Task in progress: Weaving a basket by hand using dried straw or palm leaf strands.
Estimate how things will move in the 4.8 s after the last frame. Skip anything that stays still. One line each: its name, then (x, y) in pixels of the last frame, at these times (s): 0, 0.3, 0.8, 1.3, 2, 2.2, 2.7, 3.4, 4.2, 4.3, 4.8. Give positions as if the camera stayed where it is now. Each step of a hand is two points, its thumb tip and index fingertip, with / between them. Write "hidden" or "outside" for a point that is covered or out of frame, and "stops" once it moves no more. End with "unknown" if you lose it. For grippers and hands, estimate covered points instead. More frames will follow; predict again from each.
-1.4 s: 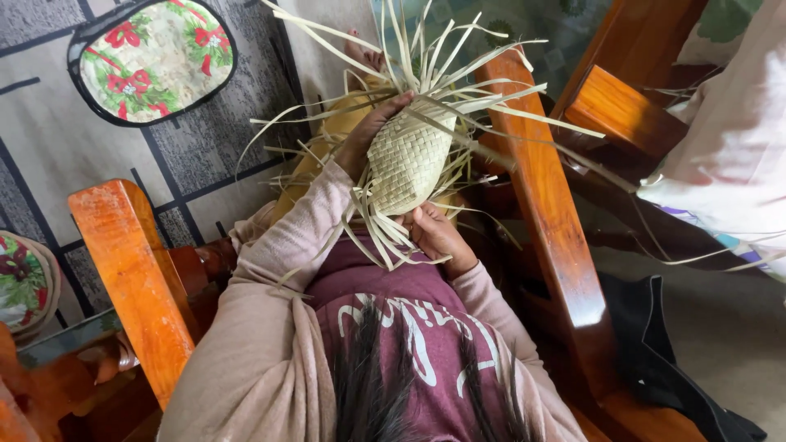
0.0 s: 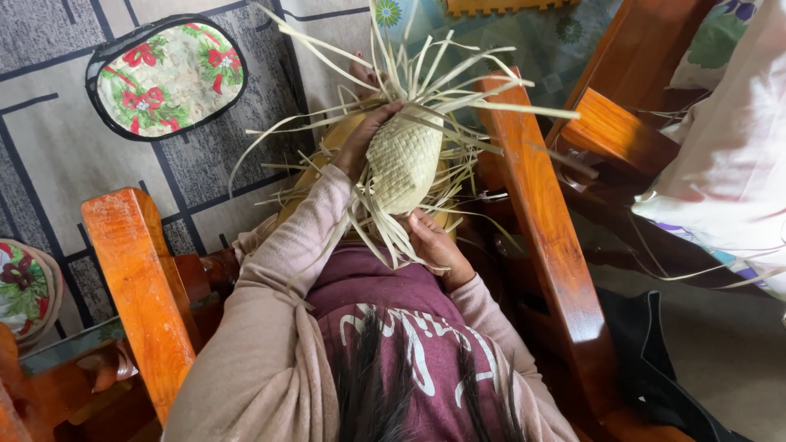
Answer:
partly woven palm leaf basket: (404, 160) (400, 156) (412, 162) (426, 174) (522, 173) (518, 171) (509, 174) (396, 149) (391, 161) stops
left hand: (407, 105)/(415, 110) (424, 98)/(415, 105) (423, 108)/(438, 112) (456, 130)/(474, 129) (568, 151)/(566, 154) (568, 146)/(567, 150) (566, 154)/(555, 151) (410, 146)/(391, 146) (401, 176)/(390, 182) (406, 171)/(394, 176) (395, 179)/(393, 178)
right hand: (411, 214)/(394, 205) (409, 218)/(398, 203) (402, 227)/(393, 219) (422, 223)/(423, 210) (499, 218)/(507, 206) (501, 212)/(512, 201) (490, 186)/(509, 175) (443, 264)/(434, 228) (409, 182)/(409, 177) (404, 187)/(402, 184) (407, 173)/(402, 161)

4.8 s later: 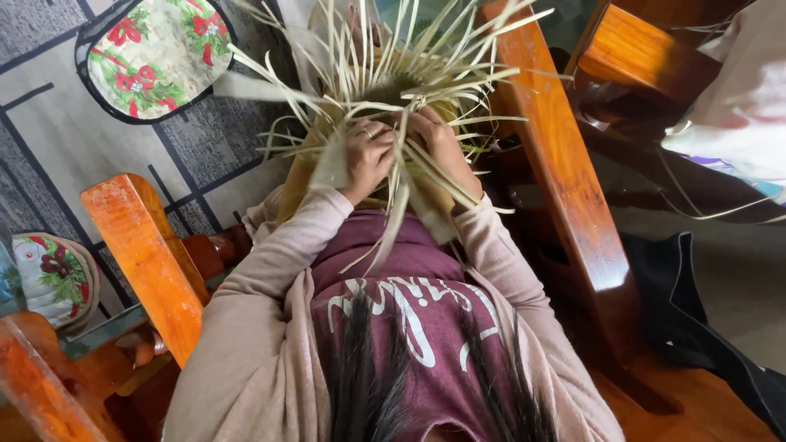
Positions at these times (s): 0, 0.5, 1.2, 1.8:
partly woven palm leaf basket: (391, 117) (386, 118) (370, 138) (372, 133)
left hand: (394, 139)/(390, 137) (393, 138)/(397, 129) (351, 87)/(351, 84) (388, 124)/(393, 132)
right hand: (404, 130)/(398, 117) (398, 137)/(400, 127) (396, 143)/(393, 123) (394, 134)/(400, 91)

